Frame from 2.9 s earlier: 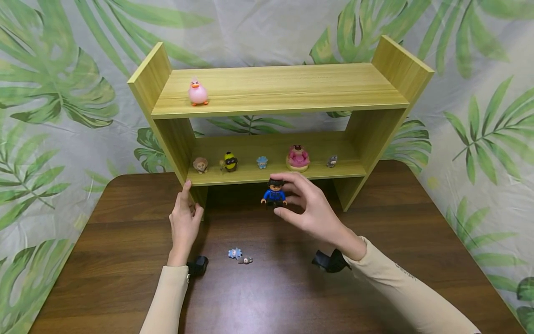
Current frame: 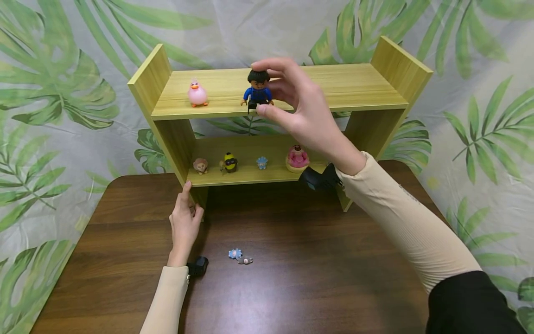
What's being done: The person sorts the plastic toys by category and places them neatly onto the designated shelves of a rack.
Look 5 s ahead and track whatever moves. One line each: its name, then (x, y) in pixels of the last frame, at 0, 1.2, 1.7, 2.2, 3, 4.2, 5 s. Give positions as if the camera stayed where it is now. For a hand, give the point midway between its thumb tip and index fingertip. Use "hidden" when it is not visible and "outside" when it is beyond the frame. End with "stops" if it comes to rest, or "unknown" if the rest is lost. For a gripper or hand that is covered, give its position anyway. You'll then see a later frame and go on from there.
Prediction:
toy figure with blue shirt and black hair: (258, 93) (243, 84) stops
right hand: (260, 89) (243, 81) (245, 84) (249, 76) (265, 79) (266, 164) (252, 220)

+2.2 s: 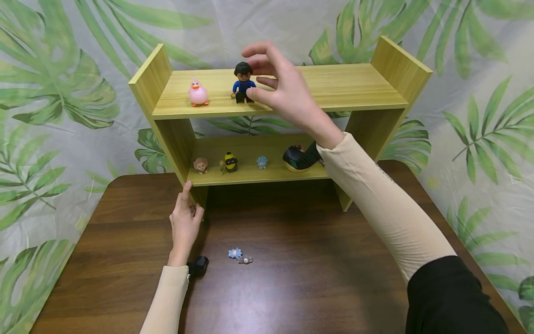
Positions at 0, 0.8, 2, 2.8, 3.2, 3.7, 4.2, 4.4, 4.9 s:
right hand: (249, 75) (265, 79) (266, 163) (252, 220) (251, 234) (248, 245) (247, 255) stops

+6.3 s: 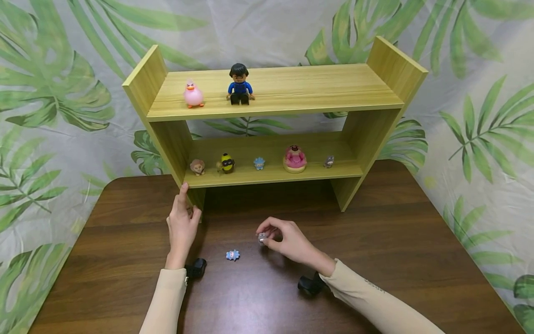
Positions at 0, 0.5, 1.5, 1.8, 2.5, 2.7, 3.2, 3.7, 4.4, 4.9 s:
small gray animal figurine: (263, 238) (272, 224) (288, 194) (293, 185) (302, 159) (303, 153) (302, 135) (303, 112) (301, 91) (298, 88)
right hand: (263, 236) (273, 223) (290, 193) (294, 184) (304, 158) (305, 152) (306, 133) (306, 110) (303, 89) (298, 85)

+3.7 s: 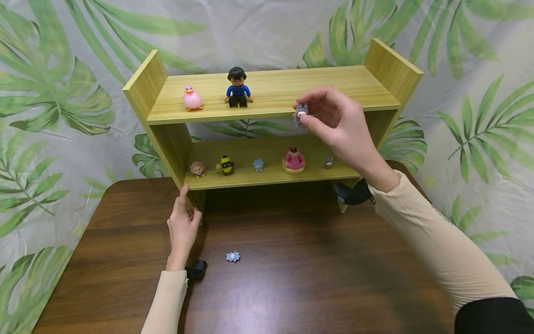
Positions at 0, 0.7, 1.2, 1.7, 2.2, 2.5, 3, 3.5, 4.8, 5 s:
small gray animal figurine: (300, 114) (298, 94) (294, 91) stops
right hand: (303, 112) (300, 91) (296, 87) (295, 88) (303, 87) (315, 89) (320, 110) (306, 153) (267, 228) (262, 235)

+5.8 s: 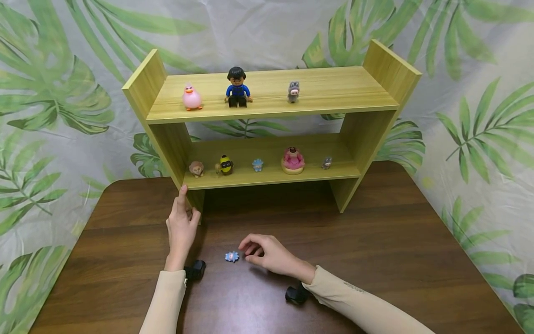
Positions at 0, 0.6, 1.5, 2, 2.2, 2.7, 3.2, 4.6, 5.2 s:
small light blue figurine with pink face: (232, 256) (232, 256) (233, 257) (240, 253) (246, 250) (258, 244) (270, 226) (298, 187) (310, 171)
right hand: (246, 253) (239, 255) (234, 256) (243, 252) (248, 250) (260, 242) (271, 225) (299, 188) (314, 168)

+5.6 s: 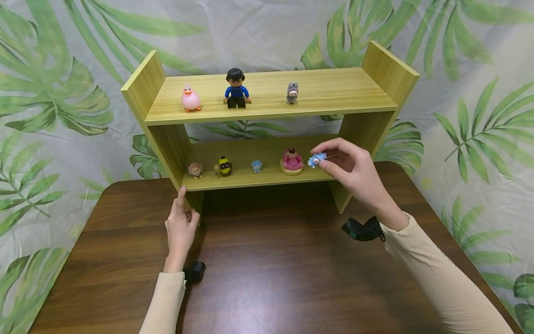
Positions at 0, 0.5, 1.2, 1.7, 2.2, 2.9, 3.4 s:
small light blue figurine with pink face: (317, 160) (328, 138) (337, 112) (342, 93) (339, 91) stops
right hand: (319, 158) (329, 138) (341, 109) (345, 89) (340, 89) (344, 87) (356, 90)

